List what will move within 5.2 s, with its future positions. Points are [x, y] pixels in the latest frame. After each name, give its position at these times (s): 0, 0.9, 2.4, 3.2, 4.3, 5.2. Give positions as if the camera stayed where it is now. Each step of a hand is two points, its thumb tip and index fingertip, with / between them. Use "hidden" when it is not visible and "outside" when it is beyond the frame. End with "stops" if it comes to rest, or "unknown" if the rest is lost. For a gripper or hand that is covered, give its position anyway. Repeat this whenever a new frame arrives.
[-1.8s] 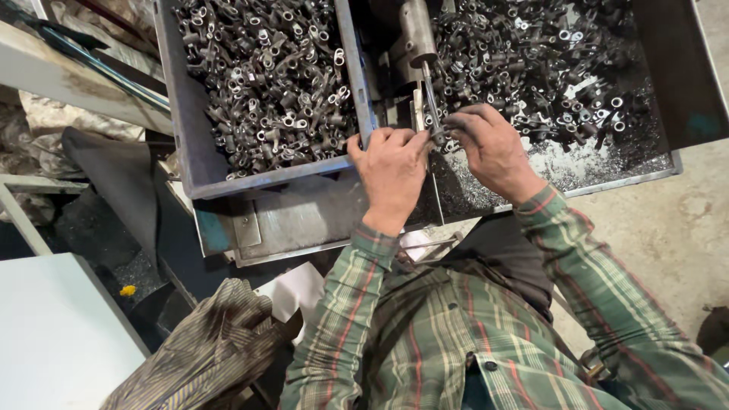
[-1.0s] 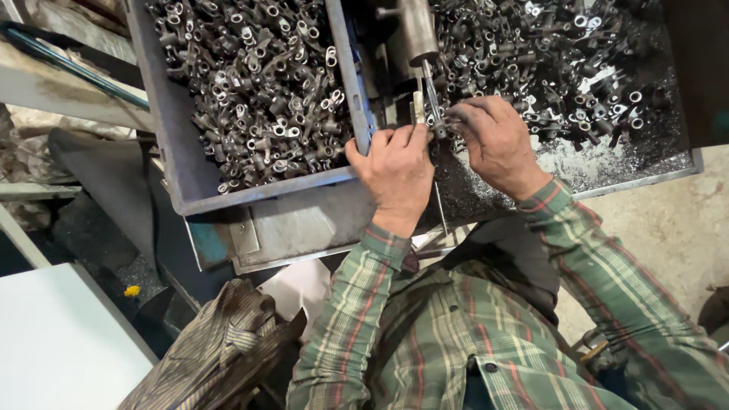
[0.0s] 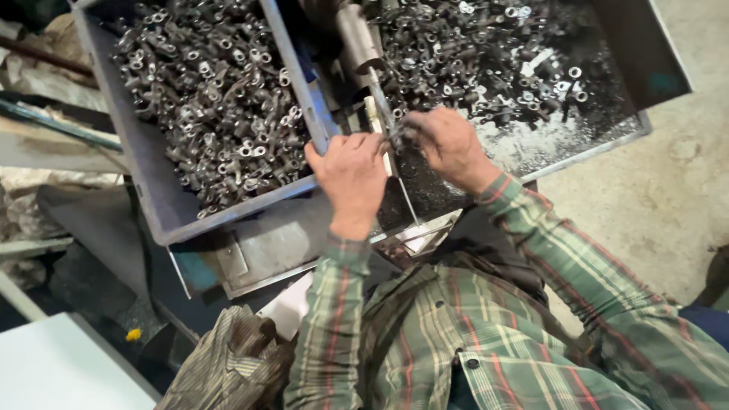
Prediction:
small dark metal lever part: hidden hidden [405, 140] [394, 118] hidden hidden
left hand: [381, 143]/[381, 138] [397, 148]/[380, 133] [388, 144]/[382, 131] [375, 134]/[374, 109] [397, 150]/[379, 133] [376, 130]/[377, 120]
right hand: [415, 134]/[408, 118] [486, 56]/[496, 28] [417, 132]/[411, 123] [408, 106]/[403, 109] [506, 125]/[508, 114] [405, 114]/[396, 99]

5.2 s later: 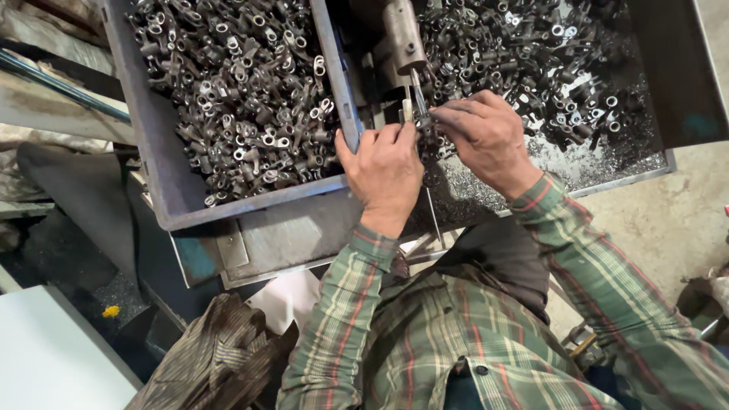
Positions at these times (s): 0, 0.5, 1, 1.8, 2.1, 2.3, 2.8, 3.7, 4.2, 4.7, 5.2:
small dark metal lever part: [425, 122] [419, 118] [316, 100] hidden hidden hidden hidden hidden hidden hidden hidden
small dark metal lever part: hidden hidden hidden [432, 154] [429, 147] [430, 140] [424, 122] hidden hidden hidden hidden
left hand: [408, 139]/[410, 129] [408, 134]/[404, 128] [334, 132]/[337, 121] [427, 166]/[413, 137] [423, 156]/[410, 131] [423, 150]/[410, 125] [409, 134]/[407, 116] [435, 173]/[409, 134] [421, 159]/[410, 146] [417, 145]/[403, 122] [409, 143]/[413, 128]
right hand: [440, 126]/[434, 110] [439, 124]/[433, 109] [551, 145]/[573, 133] [450, 148]/[449, 138] [447, 145]/[449, 137] [446, 137]/[448, 128] [439, 115]/[439, 107] [514, 137]/[518, 135] [447, 144]/[444, 136] [447, 135]/[443, 125] [444, 133]/[442, 121]

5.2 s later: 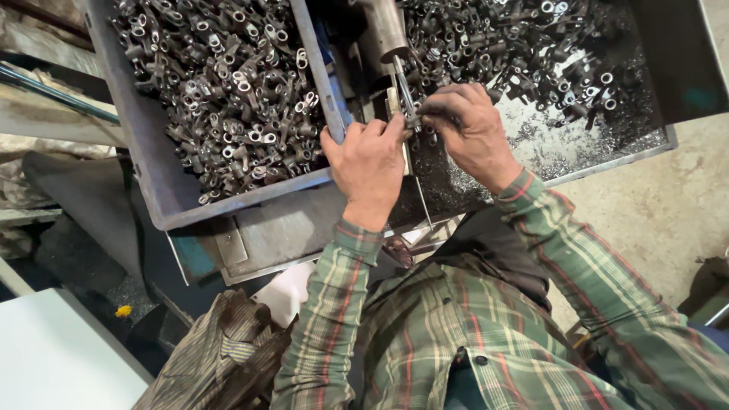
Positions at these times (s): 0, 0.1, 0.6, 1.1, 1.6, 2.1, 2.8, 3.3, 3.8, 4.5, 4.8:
small dark metal lever part: [412, 122] [412, 122] [410, 126] [326, 105] hidden hidden hidden hidden hidden hidden hidden
small dark metal lever part: hidden hidden hidden hidden hidden [421, 137] [418, 126] [413, 109] [411, 110] hidden hidden
left hand: [395, 130]/[398, 115] [400, 133]/[399, 118] [405, 136]/[397, 122] [336, 126]/[334, 111] [416, 146]/[404, 133] [413, 146]/[408, 137] [397, 135]/[402, 127] [392, 122]/[396, 120] [398, 123]/[396, 115] [381, 128]/[373, 112] [419, 147]/[400, 126]
right hand: [430, 119]/[426, 107] [429, 119]/[426, 107] [429, 121]/[422, 110] [491, 125]/[491, 109] [452, 143]/[452, 134] [440, 135]/[434, 117] [437, 124]/[430, 104] [435, 111]/[428, 90] [430, 107]/[423, 90] [466, 140]/[492, 118] [466, 122]/[471, 111]

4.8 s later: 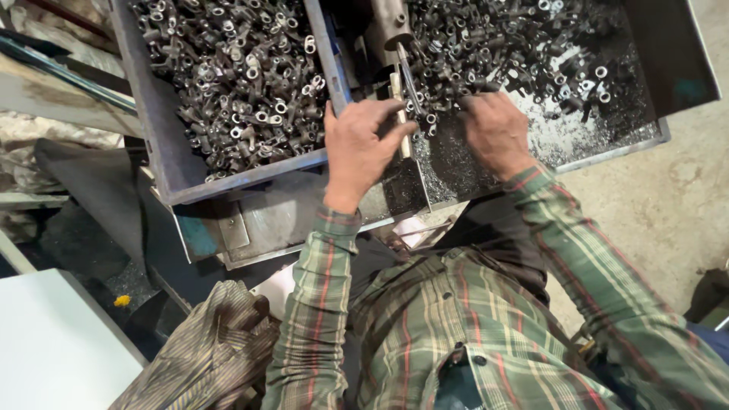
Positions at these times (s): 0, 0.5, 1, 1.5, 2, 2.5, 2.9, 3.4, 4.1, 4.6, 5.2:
small dark metal lever part: hidden [420, 119] [420, 109] [417, 95] [414, 97] [314, 77] hidden hidden hidden hidden hidden
small dark metal lever part: hidden hidden hidden hidden hidden hidden hidden [423, 120] [418, 112] [414, 97] [410, 97]
left hand: [417, 126]/[400, 106] [414, 130]/[398, 111] [405, 119]/[394, 96] [396, 110]/[396, 94] [405, 110]/[396, 101] [323, 95]/[330, 84] [419, 131]/[404, 104] [410, 127]/[406, 121] [406, 118]/[402, 115] [397, 110]/[398, 105] [398, 106]/[397, 107]
right hand: [465, 111]/[470, 100] [444, 112]/[435, 104] [441, 100]/[434, 92] [438, 72]/[429, 100] [434, 75]/[421, 97] [465, 142]/[477, 137] [474, 117]/[487, 110] [439, 113]/[432, 115] [427, 93]/[430, 116] [423, 71]/[413, 108] [422, 70]/[405, 99]

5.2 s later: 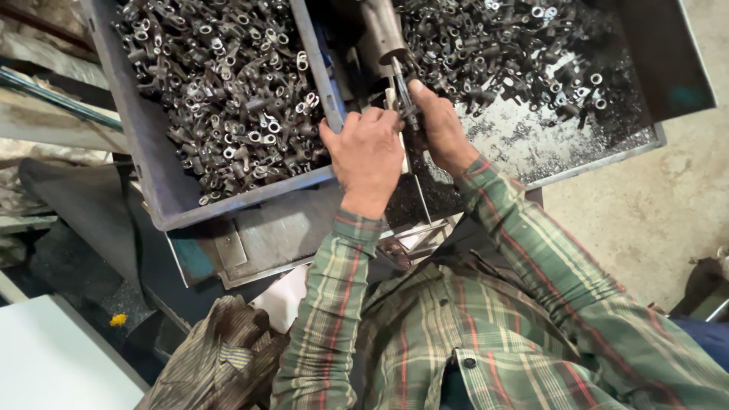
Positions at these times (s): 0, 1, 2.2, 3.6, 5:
left hand: [395, 123]/[394, 124] [417, 143]/[399, 123] [390, 139]/[384, 111] [381, 128]/[376, 106] [363, 125]/[360, 115]
right hand: [418, 84]/[401, 113] [466, 109]/[469, 94] [400, 129]/[400, 137] [398, 103]/[394, 131] [516, 100]/[535, 90]

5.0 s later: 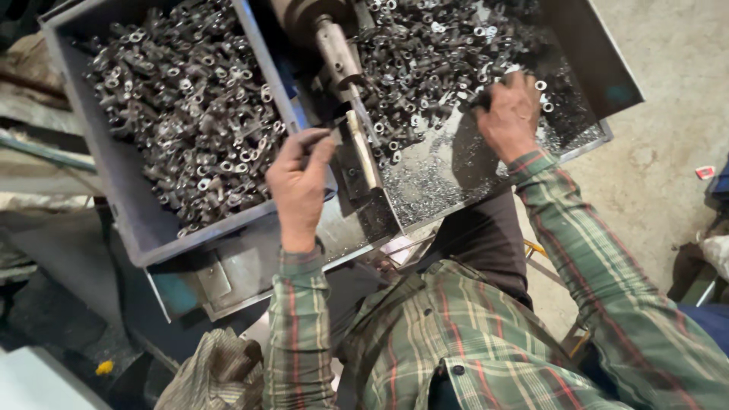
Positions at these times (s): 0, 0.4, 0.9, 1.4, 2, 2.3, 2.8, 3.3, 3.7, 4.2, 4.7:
small dark metal lever part: hidden [411, 148] [381, 144] [376, 136] [372, 127] [370, 127] hidden hidden hidden hidden hidden
small dark metal lever part: hidden hidden hidden hidden hidden hidden hidden hidden [391, 152] [382, 143] [374, 123]
left hand: [329, 143]/[326, 134] [383, 162]/[368, 144] [374, 155]/[368, 151] [360, 144]/[361, 140] [363, 141]/[360, 137] [362, 141]/[358, 138] [345, 157]/[345, 149] [350, 145]/[339, 130] [386, 168]/[370, 153] [368, 149]/[364, 148] [361, 141]/[360, 132]
right hand: [474, 110]/[490, 100] [429, 145]/[428, 137] [393, 144]/[390, 129] [381, 121]/[390, 146] [386, 113]/[383, 142] [381, 114]/[381, 142] [424, 148]/[432, 153] [494, 105]/[504, 98] [415, 134]/[407, 136] [391, 119]/[393, 148] [387, 106]/[381, 138]

